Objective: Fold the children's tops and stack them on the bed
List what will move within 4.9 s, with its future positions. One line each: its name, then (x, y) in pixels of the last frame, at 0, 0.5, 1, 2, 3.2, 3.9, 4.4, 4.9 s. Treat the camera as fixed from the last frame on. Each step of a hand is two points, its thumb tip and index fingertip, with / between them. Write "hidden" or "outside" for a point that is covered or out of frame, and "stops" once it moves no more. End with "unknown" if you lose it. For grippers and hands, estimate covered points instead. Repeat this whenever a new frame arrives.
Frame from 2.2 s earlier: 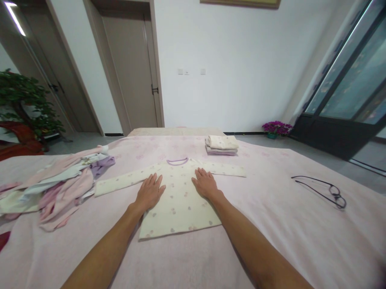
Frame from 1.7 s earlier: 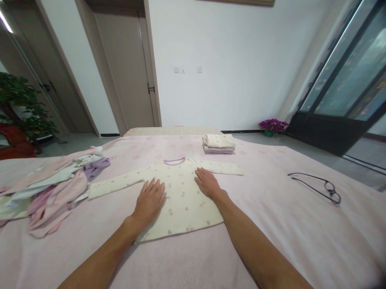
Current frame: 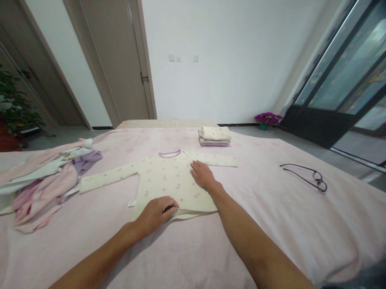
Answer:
left hand: (177, 208)/(177, 214) (175, 215)/(178, 217) (176, 214)/(179, 213) (186, 213)/(188, 213) (175, 216)/(181, 206) (149, 221)/(153, 223) (188, 206)/(194, 202) (185, 208)/(195, 198)
right hand: (192, 170)/(191, 164) (191, 170)/(190, 166) (191, 167)/(189, 168) (188, 166)/(188, 166) (196, 171)/(196, 167) (209, 188)/(205, 183) (173, 178)/(172, 168) (173, 163)/(173, 155)

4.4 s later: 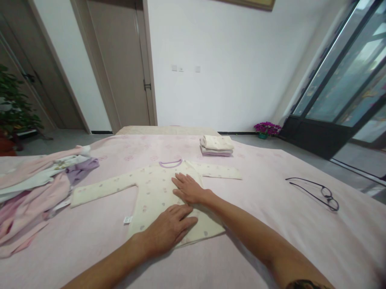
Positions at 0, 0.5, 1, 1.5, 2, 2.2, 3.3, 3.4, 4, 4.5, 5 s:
left hand: (191, 227)/(198, 222) (188, 228)/(199, 216) (161, 175)/(159, 168) (153, 164)/(153, 165) (151, 168)/(153, 166) (150, 168)/(153, 167) (149, 164)/(151, 162) (153, 165)/(156, 165) (157, 168)/(159, 164) stops
right hand: (174, 191)/(173, 179) (174, 173)/(174, 165) (184, 167)/(185, 161) (191, 161)/(190, 162) (193, 164)/(190, 163) (195, 164)/(191, 163) (193, 160)/(192, 158) (192, 160)/(191, 158) (190, 163)/(187, 161) (195, 161)/(196, 161) (190, 162)/(192, 157)

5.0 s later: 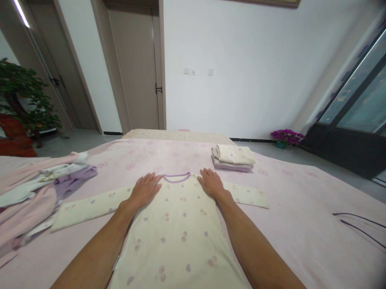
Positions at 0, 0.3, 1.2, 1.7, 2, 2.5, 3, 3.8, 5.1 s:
cream patterned long-sleeve top with purple collar: (177, 225) (177, 225) (177, 225) (178, 226) (177, 225) (177, 227) (172, 238) (170, 241) (183, 245)
right hand: (200, 178)/(202, 171) (206, 174)/(207, 170) (190, 184)/(191, 174) (189, 184)/(191, 173) (189, 184)/(191, 173) (190, 184)/(192, 173) (179, 192)/(175, 182) unknown

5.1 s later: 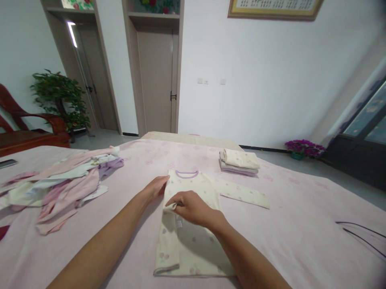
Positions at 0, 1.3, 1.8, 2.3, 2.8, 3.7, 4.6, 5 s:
cream patterned long-sleeve top with purple collar: (191, 222) (191, 209) (191, 210) (190, 210) (190, 210) (193, 219) (191, 210) (195, 212)
left hand: (175, 177)/(176, 182) (171, 177)/(168, 175) (170, 177)/(168, 173) (170, 178)/(171, 175) (175, 179)/(176, 176) (186, 200)/(183, 188) (199, 227)/(205, 218) (232, 248)/(248, 247)
right hand: (177, 209)/(164, 208) (171, 240)/(166, 235) (166, 251)/(161, 239) (163, 256)/(160, 240) (163, 257)/(161, 240) (206, 188)/(201, 184) (257, 194)/(258, 193) (235, 172)/(234, 171)

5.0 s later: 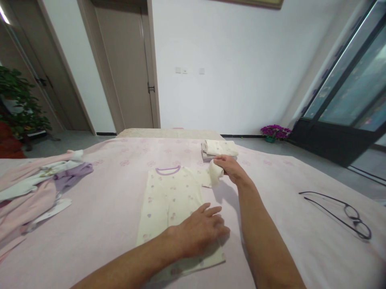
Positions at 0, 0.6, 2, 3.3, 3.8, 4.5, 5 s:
cream patterned long-sleeve top with purple collar: (176, 209) (169, 209) stops
left hand: (213, 237)/(228, 233) (187, 241)/(192, 243) (188, 212)/(188, 205) (185, 226)/(183, 229) (177, 228)/(169, 239) (176, 218)/(182, 217) (177, 222)/(178, 224)
right hand: (214, 161)/(214, 161) (187, 161)/(186, 151) unknown

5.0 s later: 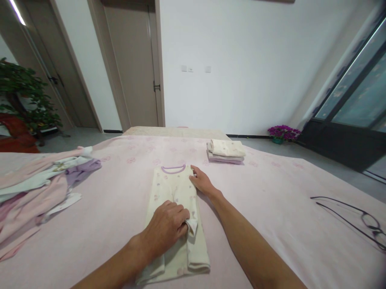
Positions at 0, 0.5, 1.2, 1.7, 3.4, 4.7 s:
left hand: (183, 222)/(184, 224) (192, 230)/(194, 228) (194, 235)/(189, 235) (193, 258)/(196, 243) unknown
right hand: (191, 177)/(190, 166) (192, 177)/(189, 167) (191, 176)/(189, 167) (189, 177)/(188, 170) (192, 169)/(193, 164) (187, 169)/(186, 162)

